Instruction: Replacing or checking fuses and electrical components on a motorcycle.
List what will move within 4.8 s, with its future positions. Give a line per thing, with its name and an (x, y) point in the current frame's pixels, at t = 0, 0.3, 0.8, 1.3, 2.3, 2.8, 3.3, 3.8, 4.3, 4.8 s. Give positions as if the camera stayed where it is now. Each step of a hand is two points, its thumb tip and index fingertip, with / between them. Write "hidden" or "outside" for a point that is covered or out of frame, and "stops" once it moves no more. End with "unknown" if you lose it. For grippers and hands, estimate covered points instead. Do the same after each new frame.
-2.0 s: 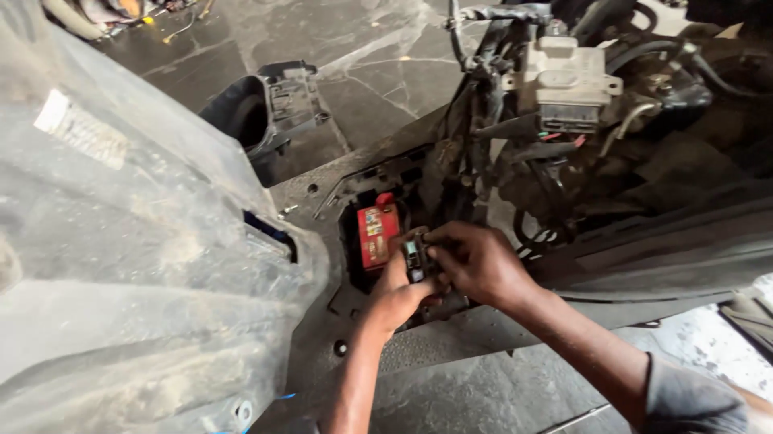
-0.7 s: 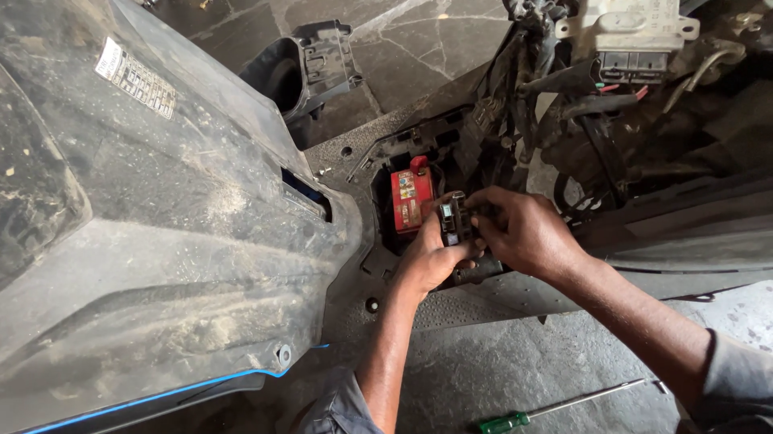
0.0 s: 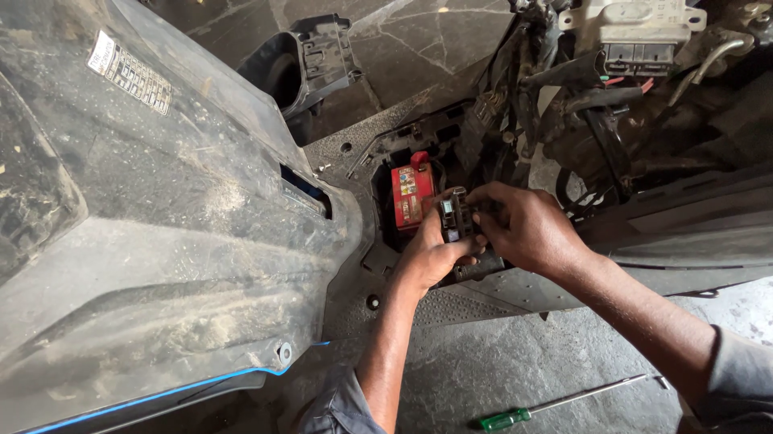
black fuse box: (455, 217) (456, 218) (455, 218) (457, 217) (463, 213) (463, 214) (464, 216) (468, 213) (464, 217) (475, 207)
metal pliers: hidden hidden hidden hidden hidden (442, 95) (498, 166) (455, 164) (361, 149) (356, 159)
left hand: (480, 240)/(461, 193) (481, 241)/(461, 192) (481, 240)/(463, 192) (482, 241)/(463, 193) (494, 235)/(476, 197) (490, 239)/(474, 195) (490, 237)/(476, 197) (494, 235)/(478, 195) (493, 237)/(466, 189) (499, 232)/(482, 189)
right hand: (477, 220)/(472, 199) (478, 220)/(472, 198) (477, 220)/(473, 200) (478, 221)/(474, 200) (519, 128)/(533, 90) (469, 106)/(464, 129) (527, 204)/(509, 218) (468, 161)/(465, 190) (358, 126)/(373, 152) (512, 193)/(472, 171)

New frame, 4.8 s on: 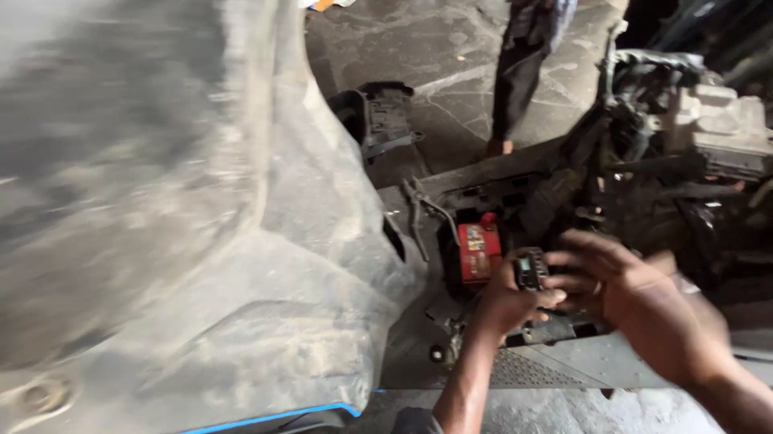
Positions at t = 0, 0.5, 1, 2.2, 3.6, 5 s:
left hand: (557, 297)/(537, 254) (546, 301)/(523, 253) (541, 304)/(528, 258) (545, 291)/(531, 247) stops
right hand: (617, 263)/(559, 237) (736, 242)/(593, 235) (550, 309)/(546, 267) (552, 297)/(546, 269) (550, 296)/(544, 268) (541, 275)/(532, 248)

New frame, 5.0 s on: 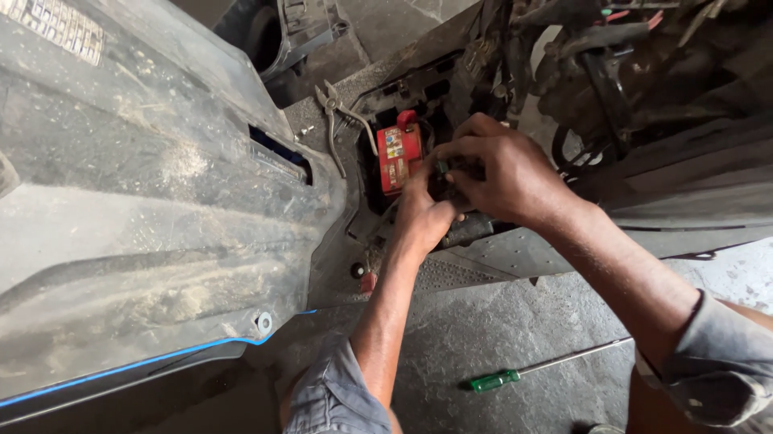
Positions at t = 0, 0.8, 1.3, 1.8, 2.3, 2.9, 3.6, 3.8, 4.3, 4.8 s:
small green fuse: (442, 166) (465, 144) (535, 155) (537, 172) (551, 191) (560, 230) (565, 235) (562, 231) (560, 222) (554, 214)
left hand: (471, 194)/(461, 153) (487, 200)/(470, 153) stops
right hand: (453, 182)/(439, 155) (471, 156)/(464, 133) (558, 161)/(542, 137) (550, 186)/(541, 161) (567, 217)/(552, 186) (577, 260)/(558, 234) (585, 266)/(564, 239) (582, 259)/(562, 233) (581, 248)/(559, 222) (580, 237)/(558, 212)

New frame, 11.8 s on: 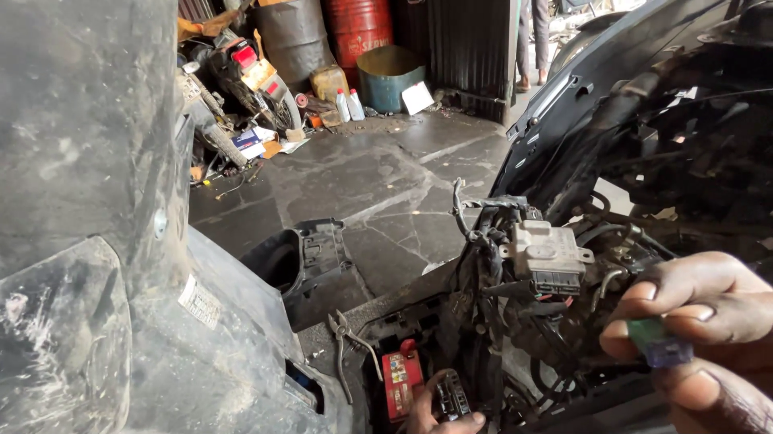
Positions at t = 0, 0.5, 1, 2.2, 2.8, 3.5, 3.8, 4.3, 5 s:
black fuse box: (451, 397) (450, 359) (444, 364) (437, 352) (440, 352) (436, 364) stops
small green fuse: hidden (474, 334) (464, 362) (455, 361) (454, 347) (436, 354) (431, 357) stops
left hand: (476, 420)/(473, 405) (479, 378)/(461, 345) (468, 390)/(454, 346) (432, 361)/(430, 329) (437, 363)/(428, 328) (454, 385)/(445, 339) (450, 380)/(443, 337) (453, 379)/(440, 332) (453, 374)/(438, 330)

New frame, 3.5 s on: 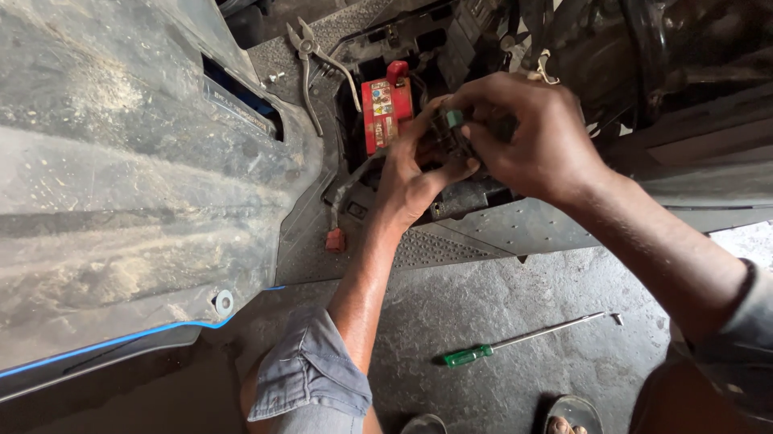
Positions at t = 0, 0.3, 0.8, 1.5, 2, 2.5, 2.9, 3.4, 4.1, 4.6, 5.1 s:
black fuse box: (449, 137) (439, 141) stops
small green fuse: (453, 118) (445, 120) (439, 118) (440, 116) (436, 119) stops
left hand: (474, 162)/(465, 103) (468, 155)/(462, 101) (469, 158)/(457, 96) (470, 152)/(454, 93) (469, 151)/(452, 91) (469, 156)/(453, 92) (471, 157)/(460, 97) (472, 156)/(457, 98) (469, 158)/(450, 92) stops
right hand: (469, 129)/(459, 102) (452, 131)/(439, 106) (442, 131)/(440, 103) (454, 124)/(436, 101) (452, 128)/(431, 102) (453, 130)/(429, 104) (453, 133)/(437, 108) stops

